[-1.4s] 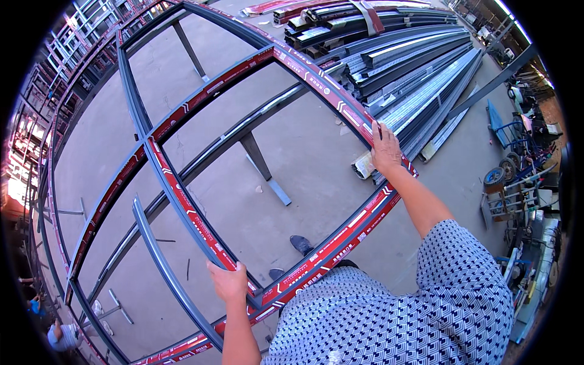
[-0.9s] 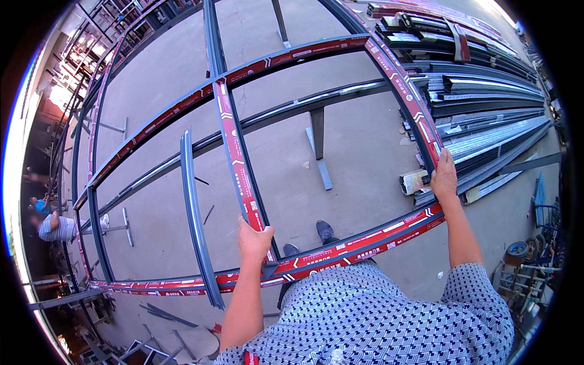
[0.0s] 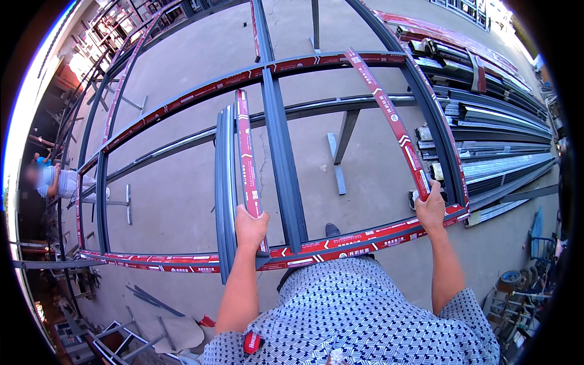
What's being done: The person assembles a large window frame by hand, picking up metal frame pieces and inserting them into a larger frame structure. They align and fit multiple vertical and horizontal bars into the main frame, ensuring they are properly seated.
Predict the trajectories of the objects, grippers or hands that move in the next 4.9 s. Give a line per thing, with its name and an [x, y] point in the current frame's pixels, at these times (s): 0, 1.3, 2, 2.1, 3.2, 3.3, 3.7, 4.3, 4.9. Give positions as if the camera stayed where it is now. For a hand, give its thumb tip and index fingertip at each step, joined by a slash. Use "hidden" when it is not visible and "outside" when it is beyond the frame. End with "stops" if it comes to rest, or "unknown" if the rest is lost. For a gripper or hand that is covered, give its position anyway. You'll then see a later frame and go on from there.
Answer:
metal strip with red printed film: [392, 119] [321, 156] [330, 154] [321, 154] [289, 142] [287, 148] [292, 164] [293, 167] [290, 159]
metal strip with red printed film: [246, 166] [251, 170] [249, 180] stops
left hand: [266, 213]/[252, 210] [274, 213]/[255, 188] [296, 223]/[285, 226] [297, 223]/[288, 227] [306, 221]/[294, 211] [304, 221]/[291, 211] [282, 217]/[270, 215] [300, 222]/[286, 220] [302, 209]/[278, 198]
right hand: [420, 197]/[431, 181] [386, 223]/[390, 205] [345, 162]/[363, 146] [320, 175]/[339, 159] [290, 178]/[298, 156] [289, 179]/[296, 156] [283, 175]/[295, 154] [284, 175]/[296, 155] [286, 176]/[298, 160]

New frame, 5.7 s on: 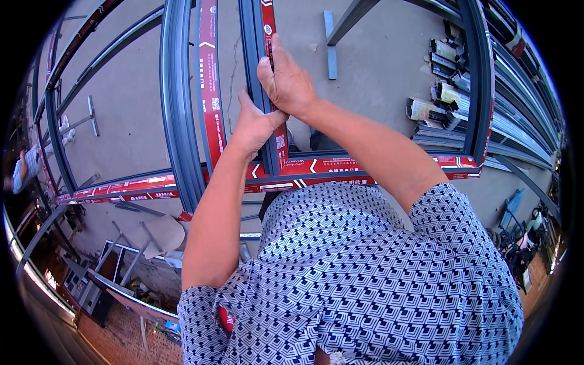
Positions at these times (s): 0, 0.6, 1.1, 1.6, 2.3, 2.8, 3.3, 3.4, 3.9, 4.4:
metal strip with red printed film: [270, 47] [270, 34] [269, 25] [265, 27] [274, 45] [280, 53] [289, 67] [287, 69] [291, 97] [293, 87]
left hand: [289, 113]/[253, 89] [291, 119]/[251, 94] [291, 126]/[254, 101] [289, 127]/[251, 106] [290, 107]/[257, 89] [234, 114]/[211, 97] [234, 119]/[208, 101] stops
right hand: [260, 63]/[281, 35] outside outside outside [271, 57]/[281, 44] [284, 113]/[295, 111] [276, 127]/[292, 116] [275, 131]/[290, 115] stops

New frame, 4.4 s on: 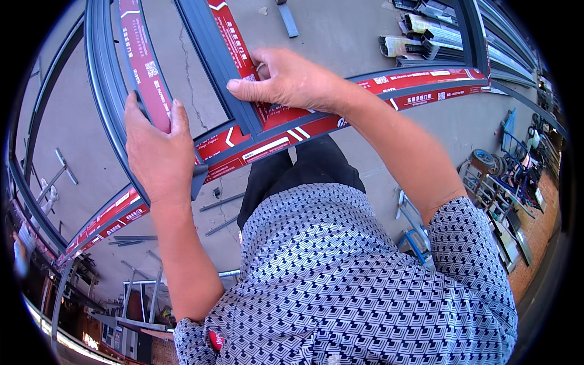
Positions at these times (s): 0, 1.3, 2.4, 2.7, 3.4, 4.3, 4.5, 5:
metal strip with red printed film: [231, 36] [176, 51] [197, 45] [202, 39] [180, 5] outside outside outside
left hand: [174, 102]/[132, 98] [192, 58]/[172, 58] [214, 54]/[172, 56] [217, 54]/[170, 56] [217, 49]/[173, 50] [185, 61]/[159, 67] [174, 74]/[148, 80] [155, 88]/[132, 96]
right hand: [226, 93]/[245, 77] [212, 69]/[202, 104] [231, 75]/[212, 100] [234, 72]/[217, 96] [221, 130]/[238, 100] [318, 70]/[321, 48] [381, 74]/[392, 51] [418, 93]/[440, 80]

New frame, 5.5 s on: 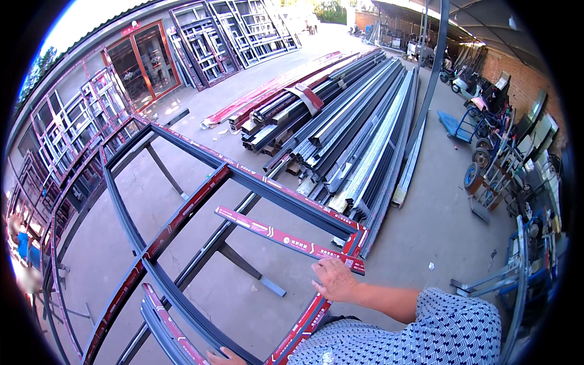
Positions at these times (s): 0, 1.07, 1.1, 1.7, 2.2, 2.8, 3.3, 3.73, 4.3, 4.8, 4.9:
metal strip with red printed film: [175, 333] [167, 344] [163, 341] [181, 325] [206, 301] [190, 305] [187, 308] [188, 312] [208, 325] [204, 327] [204, 327]
left hand: [223, 347]/[205, 353] outside outside outside outside [247, 350]/[238, 350] [259, 348]/[247, 349] [260, 351]/[248, 353] [246, 364]/outside [261, 353]/[251, 357] [261, 353]/[251, 356]
right hand: [314, 285]/[314, 269] [286, 315]/[280, 309] [283, 315]/[278, 310] [256, 302]/[245, 294] [233, 321]/[232, 306] [219, 339]/[222, 324] [214, 324]/[215, 316] [215, 323]/[216, 316] [210, 322]/[215, 316] stops

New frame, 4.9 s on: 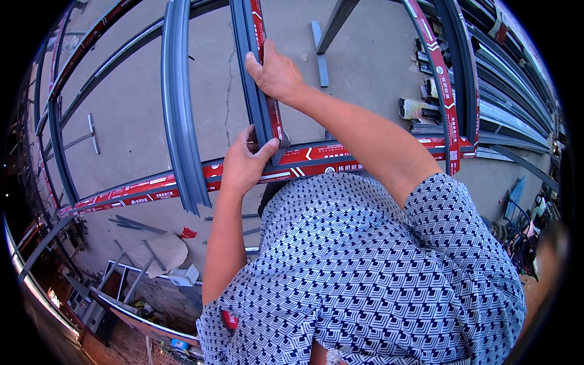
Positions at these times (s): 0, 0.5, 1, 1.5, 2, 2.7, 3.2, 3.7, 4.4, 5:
metal strip with red printed film: [262, 57] [263, 50] [261, 38] [262, 29] [270, 34] [356, 39] [365, 46] [379, 57] stops
gray metal strip with red film on one side: [182, 97] [182, 97] [182, 97] [182, 97] [185, 83] [181, 69] [188, 55] [208, 61] [255, 29] [262, 27]
left hand: [276, 140]/[255, 129] [279, 140]/[256, 129] [281, 141]/[258, 127] [283, 140]/[263, 127] [211, 136]/[193, 126] [200, 135]/[183, 134] [206, 137]/[195, 136] [218, 143]/[211, 142] [264, 96]/[255, 100] [274, 91]/[265, 90]
right hand: [247, 57]/[267, 51] [250, 55]/[267, 50] [254, 55]/[276, 44] [262, 68]/[283, 53] [270, 63]/[286, 49] [349, 86]/[370, 67] [368, 105]/[388, 83] [377, 100]/[398, 77] [255, 87]/[274, 66] [260, 73]/[272, 50]

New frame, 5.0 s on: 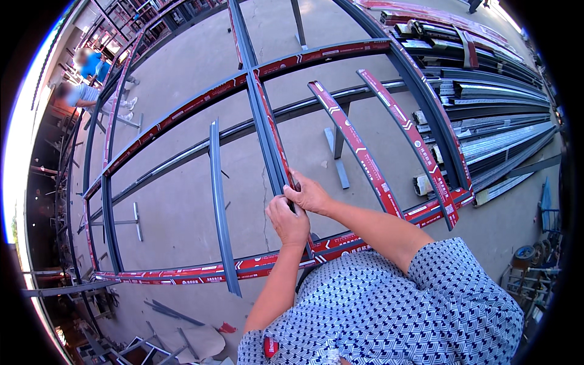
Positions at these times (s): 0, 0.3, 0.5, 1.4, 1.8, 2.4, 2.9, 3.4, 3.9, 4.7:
gray metal strip with red film on one side: [280, 153] [277, 150] [278, 148] [286, 172] [284, 176] [284, 173] [283, 173] [284, 169] [283, 164] [278, 148]
left hand: [296, 201]/[290, 201] [297, 201]/[290, 200] [297, 199]/[290, 199] [297, 217]/[280, 211] [301, 221]/[284, 215] [301, 222]/[285, 216] [302, 219]/[285, 214] [308, 216]/[290, 214] stops
right hand: [284, 188]/[292, 168] [285, 187]/[291, 168] [285, 187]/[292, 166] [280, 183]/[290, 162] [279, 185]/[289, 165] [280, 186]/[290, 166] [279, 186]/[290, 166] [281, 184]/[296, 167] [278, 176]/[297, 163] [277, 163]/[295, 156]

